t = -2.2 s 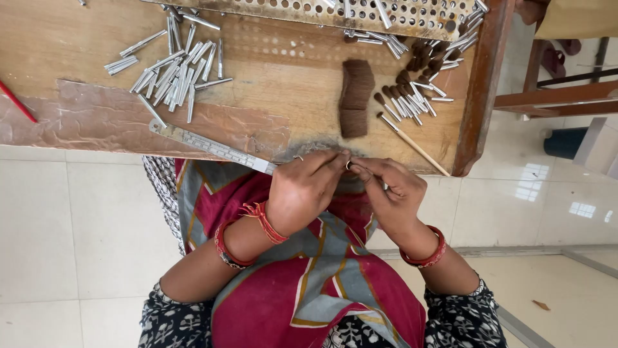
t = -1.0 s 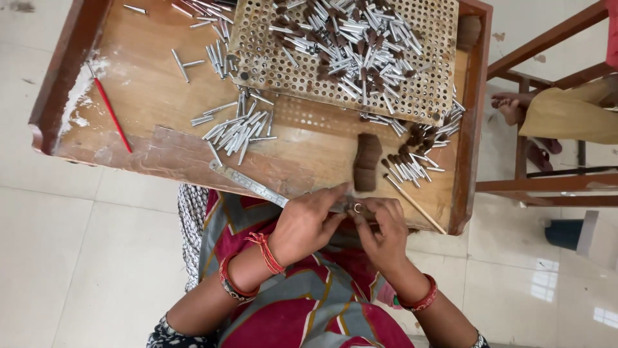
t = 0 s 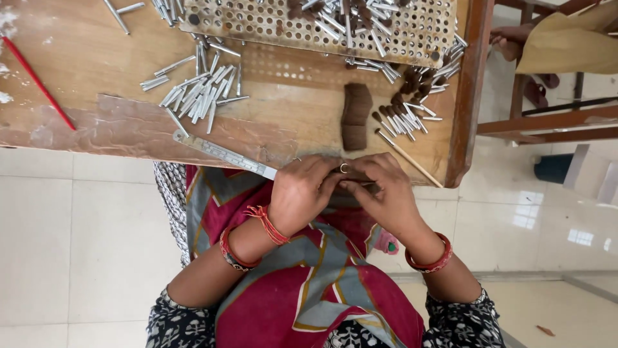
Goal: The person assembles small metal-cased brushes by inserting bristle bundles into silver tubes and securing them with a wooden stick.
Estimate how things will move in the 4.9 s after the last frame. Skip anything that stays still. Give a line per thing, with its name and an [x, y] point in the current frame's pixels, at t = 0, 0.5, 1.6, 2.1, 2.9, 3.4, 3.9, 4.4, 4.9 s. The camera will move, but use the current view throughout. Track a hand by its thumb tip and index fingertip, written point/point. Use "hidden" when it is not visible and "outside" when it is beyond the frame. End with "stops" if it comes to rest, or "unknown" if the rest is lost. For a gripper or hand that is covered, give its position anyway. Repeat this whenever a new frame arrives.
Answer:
silver metal tube: [232, 100] [232, 100] [232, 100] [232, 100] [232, 100] [243, 112] [233, 122] [310, 177] [339, 191]
small tuft of brown bristles: [345, 168] [358, 173] [356, 191] [346, 202] [348, 199] [347, 200] [346, 201] [354, 193] [353, 200]
left hand: [336, 177]/[339, 164] [337, 179]/[337, 169] [342, 198]/[344, 200] [344, 208]/[343, 209] [216, 107]/[215, 106] [233, 126]/[222, 114] [218, 136]/[221, 126] [286, 192]/[303, 175] [340, 206]/[345, 186]
right hand: [348, 187]/[350, 166] [347, 175]/[346, 159] [381, 197]/[378, 189] [354, 212]/[351, 196] [357, 202]/[352, 193] [356, 203]/[351, 194] [356, 205]/[353, 197] [367, 198]/[366, 191] [365, 205]/[365, 196]

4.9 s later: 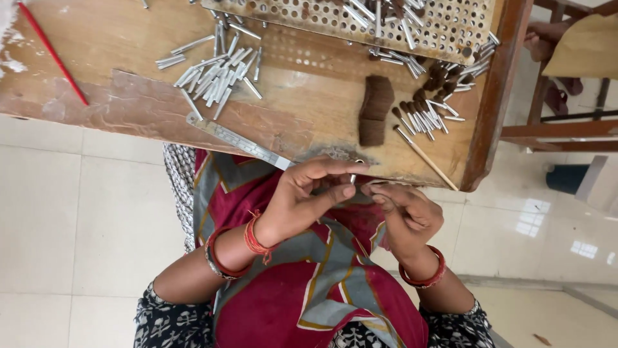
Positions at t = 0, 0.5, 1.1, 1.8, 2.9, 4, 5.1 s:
thin wooden stick: [426, 159] [426, 159] [426, 159] [426, 159] [426, 159] [378, 186] [420, 157]
silver metal tube: [352, 180] [360, 199] [352, 190] [355, 193] [355, 191] [341, 157] [360, 180]
left hand: [354, 196]/[360, 175] [349, 188]/[350, 185] [343, 183]/[343, 178] [345, 188]/[345, 182] [345, 189]/[345, 181] [339, 158]/[343, 147] [357, 189]/[357, 177]
right hand: [378, 196]/[378, 188] [372, 202]/[376, 193] [367, 198]/[367, 184] [364, 203]/[366, 184] [359, 209]/[370, 187] [380, 194]/[383, 184] [367, 188]/[369, 177]

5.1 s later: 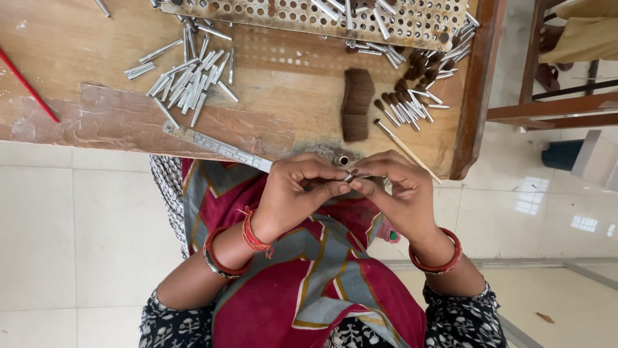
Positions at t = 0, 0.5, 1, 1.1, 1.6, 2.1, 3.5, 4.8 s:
silver metal tube: [349, 178] [351, 184] [343, 185] [337, 185] [288, 175] [305, 176] hidden hidden
small tuft of brown bristles: hidden hidden [334, 188] [327, 190] [279, 170] [295, 170] hidden hidden
small tuft of brown bristles: hidden hidden hidden hidden hidden hidden [358, 156] [355, 169]
left hand: [346, 187]/[345, 176] [348, 193]/[347, 182] [328, 201]/[325, 188] [313, 203]/[319, 194] [235, 177]/[242, 155] [261, 174]/[252, 155] [356, 143]/[378, 82] [322, 149]/[318, 122]
right hand: [356, 185]/[357, 174] [359, 183]/[360, 178] [344, 192]/[347, 187] [341, 193]/[343, 185] [301, 183]/[292, 172] [316, 185]/[310, 173] [367, 166]/[363, 154] [363, 176]/[356, 161]

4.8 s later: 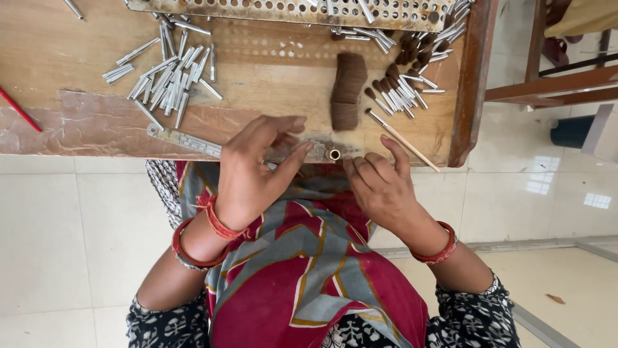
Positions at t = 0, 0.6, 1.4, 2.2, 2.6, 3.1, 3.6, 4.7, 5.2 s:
small tuft of brown bristles: [346, 165] [337, 185] [342, 179] [342, 153] [345, 158] [341, 157] [343, 149] [355, 155] [341, 165]
left hand: [305, 148]/[299, 120] [329, 181]/[333, 175] [314, 176]/[314, 175] [332, 162]/[340, 145] [331, 167]/[335, 151] [330, 166]/[332, 129] [338, 163]/[332, 141] [327, 160]/[328, 146] [333, 177]/[332, 168]
right hand: [355, 172]/[346, 157] [353, 197]/[351, 184] [355, 184]/[351, 178] [351, 163]/[350, 149] [350, 175]/[355, 147] [346, 170]/[356, 134] [341, 162]/[343, 144] [338, 160]/[336, 144] [355, 168]/[352, 163]

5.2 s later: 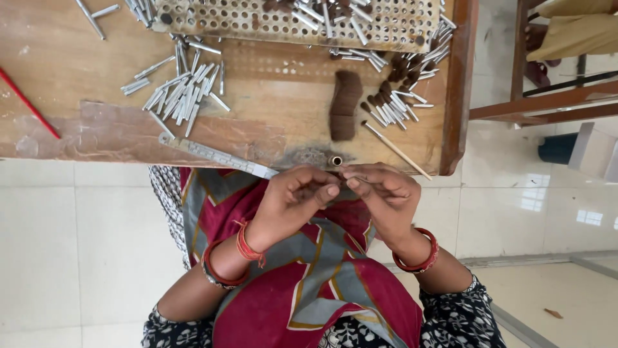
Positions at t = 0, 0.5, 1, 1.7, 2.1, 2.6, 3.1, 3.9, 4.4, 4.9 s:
silver metal tube: [219, 102] [219, 102] [219, 102] [219, 102] [238, 112] [337, 202] [338, 205] [322, 191] [326, 185] [334, 191]
small tuft of brown bristles: [340, 178] [342, 194] [344, 200] [335, 199] [335, 200] [344, 198] [344, 203] [334, 196] [347, 193] [342, 193]
left hand: [332, 190]/[331, 181] [333, 196]/[339, 197] [332, 199]/[331, 200] [258, 143]/[258, 138] [224, 117]/[225, 110] [324, 192]/[324, 187] [329, 197]/[329, 194] [314, 185]/[314, 179] [322, 187]/[319, 175] [325, 189]/[324, 183]
right hand: [353, 181]/[350, 176] [351, 195]/[348, 188] [345, 210]/[341, 185] [347, 204]/[339, 196] [350, 202]/[341, 192] [354, 207]/[354, 200] [350, 203]/[348, 197] [350, 203]/[347, 186] [345, 204]/[349, 175] [347, 200]/[342, 183]

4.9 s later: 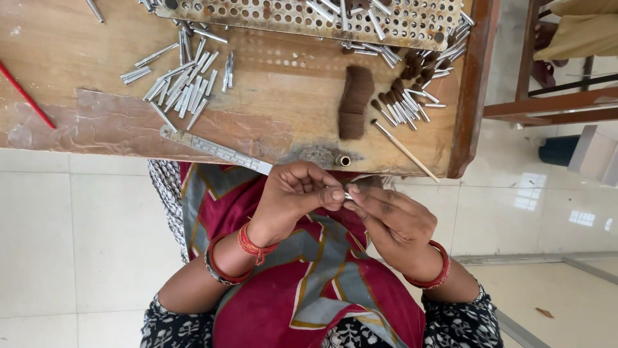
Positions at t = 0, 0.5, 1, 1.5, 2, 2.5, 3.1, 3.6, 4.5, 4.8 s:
thin wooden stick: [406, 151] [406, 151] [406, 151] [383, 184] [365, 187] [394, 168] [410, 149] stops
silver metal tube: [345, 195] [346, 193] [342, 184] [318, 152] [330, 160] [327, 156] [344, 177] [347, 185] [339, 186] [315, 185]
small tuft of brown bristles: [353, 198] [359, 192] [361, 190] hidden hidden hidden hidden hidden [329, 190] [299, 182]
left hand: [335, 192]/[335, 186] [333, 193]/[330, 185] [337, 189]/[340, 178] [316, 156]/[322, 143] [327, 166]/[326, 155] [328, 164]/[328, 147] [343, 189]/[342, 178] [346, 195]/[342, 183] [330, 203]/[320, 187] [283, 206]/[288, 192]
right hand: [358, 205]/[355, 189] [351, 211]/[366, 185] [362, 190]/[367, 176] [383, 186]/[383, 177] [366, 193]/[364, 179] [393, 170]/[393, 158] [353, 184]/[352, 173] [356, 183]/[356, 178] [336, 193]/[340, 185] [316, 194]/[319, 183]

